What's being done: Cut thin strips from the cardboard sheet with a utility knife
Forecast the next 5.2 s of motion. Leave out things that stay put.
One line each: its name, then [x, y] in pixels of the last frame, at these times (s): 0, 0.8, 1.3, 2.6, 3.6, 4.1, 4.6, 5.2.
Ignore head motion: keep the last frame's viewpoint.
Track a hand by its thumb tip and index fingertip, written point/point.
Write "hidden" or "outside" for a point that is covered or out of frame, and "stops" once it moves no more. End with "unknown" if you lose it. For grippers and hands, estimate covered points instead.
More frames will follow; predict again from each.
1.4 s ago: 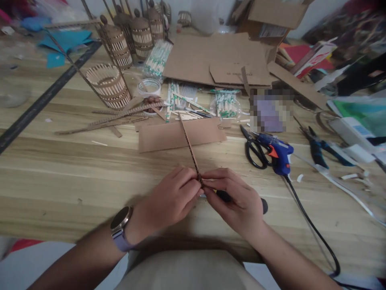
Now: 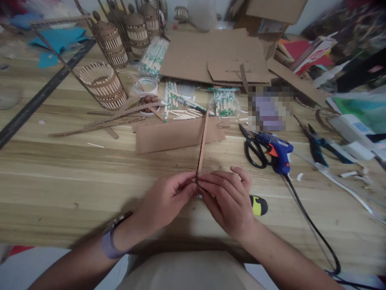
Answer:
left hand: [199, 185]/[208, 181] [198, 186]/[206, 185] [193, 187]/[202, 188] [190, 176]/[194, 182] [194, 184]/[201, 192] [191, 181]/[194, 188] [197, 190]/[202, 191] [199, 190]/[201, 195]
right hand: [203, 186]/[197, 187] [205, 186]/[201, 189] [208, 185]/[206, 190] [217, 190]/[204, 168] [213, 197]/[196, 177] [210, 199]/[211, 197] [207, 188]/[205, 185] [207, 189]/[206, 195]

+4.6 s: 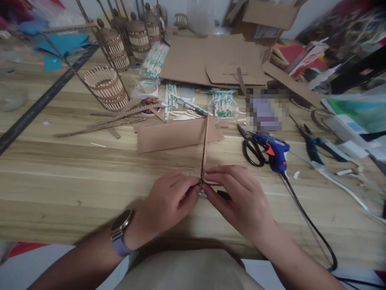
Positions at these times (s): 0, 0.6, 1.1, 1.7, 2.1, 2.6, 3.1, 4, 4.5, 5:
thin cardboard strip: [204, 151] [204, 152] [205, 155] [199, 141] [196, 141] [202, 145] [210, 153] [209, 151] [213, 145] [209, 154]
black and yellow utility knife: [230, 199] [230, 199] [230, 199] [222, 198] [229, 187] [227, 187] [226, 188] [229, 193] [232, 197] [233, 205]
left hand: [196, 186]/[202, 188] [198, 186]/[201, 191] [198, 190]/[201, 196] [185, 168]/[184, 180] [182, 163]/[180, 173] [187, 171]/[183, 185] [186, 172]/[184, 186] [190, 177]/[191, 187] [186, 172]/[187, 183] [193, 182]/[193, 192]
right hand: [206, 184]/[204, 181] [207, 185]/[205, 191] [212, 185]/[212, 192] [204, 202]/[208, 188] [214, 184]/[206, 169] [204, 185]/[193, 169] [203, 187]/[190, 171] [207, 188]/[193, 175] [209, 194]/[204, 183] [202, 191]/[208, 178]

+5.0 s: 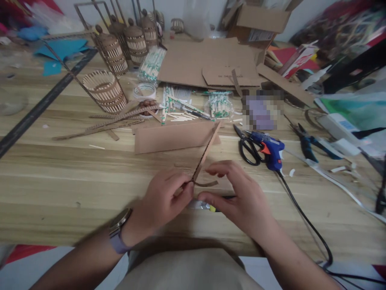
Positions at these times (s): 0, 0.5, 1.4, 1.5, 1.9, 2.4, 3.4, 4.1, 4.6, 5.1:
thin cardboard strip: [205, 153] [204, 148] [194, 156] [199, 155] [200, 154] [201, 155] [204, 144] [211, 155] [213, 157] [208, 154]
black and yellow utility knife: [228, 205] [228, 205] [228, 205] [228, 205] [228, 205] [228, 205] [227, 200] [231, 195] stops
left hand: [190, 181]/[190, 190] [196, 185]/[196, 190] [198, 190]/[198, 193] [198, 188]/[199, 190] [196, 185]/[199, 192] [195, 186]/[200, 191] [181, 163]/[179, 176] [193, 175]/[187, 186] [195, 176]/[189, 188] [194, 181]/[198, 189]
right hand: [198, 189]/[204, 176] [204, 184]/[202, 187] [205, 188]/[202, 192] [205, 188]/[202, 191] [200, 187]/[200, 187] [205, 186]/[204, 191] [198, 199]/[199, 197] [203, 187]/[197, 171] [203, 187]/[195, 176] [206, 189]/[199, 184]

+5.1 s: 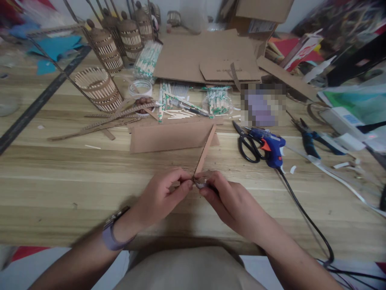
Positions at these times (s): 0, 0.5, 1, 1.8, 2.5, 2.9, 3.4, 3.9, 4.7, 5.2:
thin cardboard strip: [204, 152] [194, 148] [193, 149] [192, 154] [198, 151] [188, 156] [191, 154] [193, 145] [205, 157] [205, 156]
black and yellow utility knife: [227, 196] [230, 197] [228, 194] [227, 195] [227, 195] [227, 195] [227, 195] [223, 185] [221, 191] [222, 192]
left hand: [191, 181]/[195, 188] [185, 176]/[188, 182] [187, 180]/[191, 186] [195, 192]/[200, 192] [187, 184]/[192, 190] [190, 188]/[193, 195] [192, 187]/[194, 193] [173, 161]/[177, 173] [184, 169]/[179, 186] [185, 170]/[180, 187]
right hand: [203, 188]/[196, 183] [207, 183]/[200, 174] [199, 182]/[201, 174] [207, 183]/[204, 188] [200, 187]/[195, 190] [202, 187]/[201, 193] [205, 184]/[204, 184] [204, 183]/[205, 180] [199, 186]/[189, 168] [200, 187]/[187, 172]

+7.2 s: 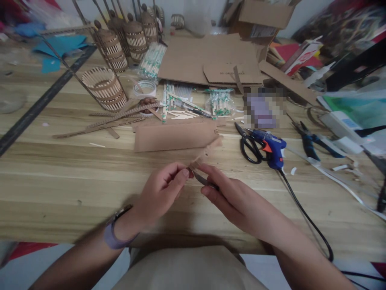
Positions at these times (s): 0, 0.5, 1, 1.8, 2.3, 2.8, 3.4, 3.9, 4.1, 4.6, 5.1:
thin cardboard strip: [204, 153] [195, 134] [195, 132] [205, 134] [205, 132] [199, 138] [193, 148] [193, 147] [193, 147] [193, 149] [193, 142]
black and yellow utility knife: [223, 196] [225, 203] [225, 205] [226, 206] [226, 205] [225, 203] [226, 195] [230, 206] [230, 206] [236, 204] [243, 186]
left hand: [188, 170]/[188, 183] [190, 178]/[192, 183] [190, 179]/[193, 181] [192, 178]/[192, 181] [191, 179]/[193, 182] [190, 179]/[191, 185] [188, 176]/[196, 180] [189, 176]/[195, 181] [189, 176]/[194, 181] [188, 177]/[193, 181] [186, 170]/[182, 177]
right hand: [203, 187]/[191, 166] [204, 192]/[195, 166] [203, 189]/[193, 170] [204, 192]/[192, 174] [205, 190]/[192, 173] [202, 190]/[192, 173] [205, 188]/[191, 173] [210, 183]/[195, 172] [207, 186]/[193, 170] [206, 185]/[190, 170] [204, 184]/[207, 171]

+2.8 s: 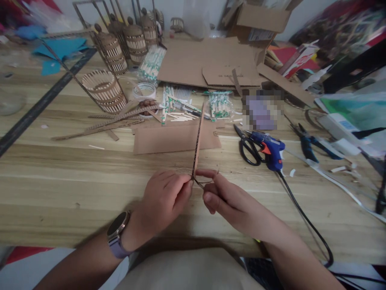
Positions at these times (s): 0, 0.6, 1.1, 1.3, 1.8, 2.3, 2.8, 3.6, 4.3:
thin cardboard strip: [198, 140] [193, 150] [193, 149] [192, 149] [193, 151] [192, 144] [188, 144] [187, 149] [193, 147]
black and yellow utility knife: [224, 206] [226, 198] [229, 209] [230, 209] [235, 207] [242, 188] [238, 185] stops
left hand: [189, 181]/[190, 187] [188, 179]/[195, 182] [189, 179]/[194, 184] [188, 179]/[193, 183] [187, 180]/[192, 184] [185, 172]/[181, 179] [181, 178]/[183, 178] [193, 180]/[196, 189] [192, 180]/[197, 185]
right hand: [201, 193]/[191, 176] [204, 190]/[190, 176] [209, 186]/[194, 175] [206, 189]/[193, 172] [206, 188]/[189, 172] [204, 186]/[207, 173] [184, 176]/[186, 174] [201, 180]/[195, 179] [201, 177]/[198, 178]

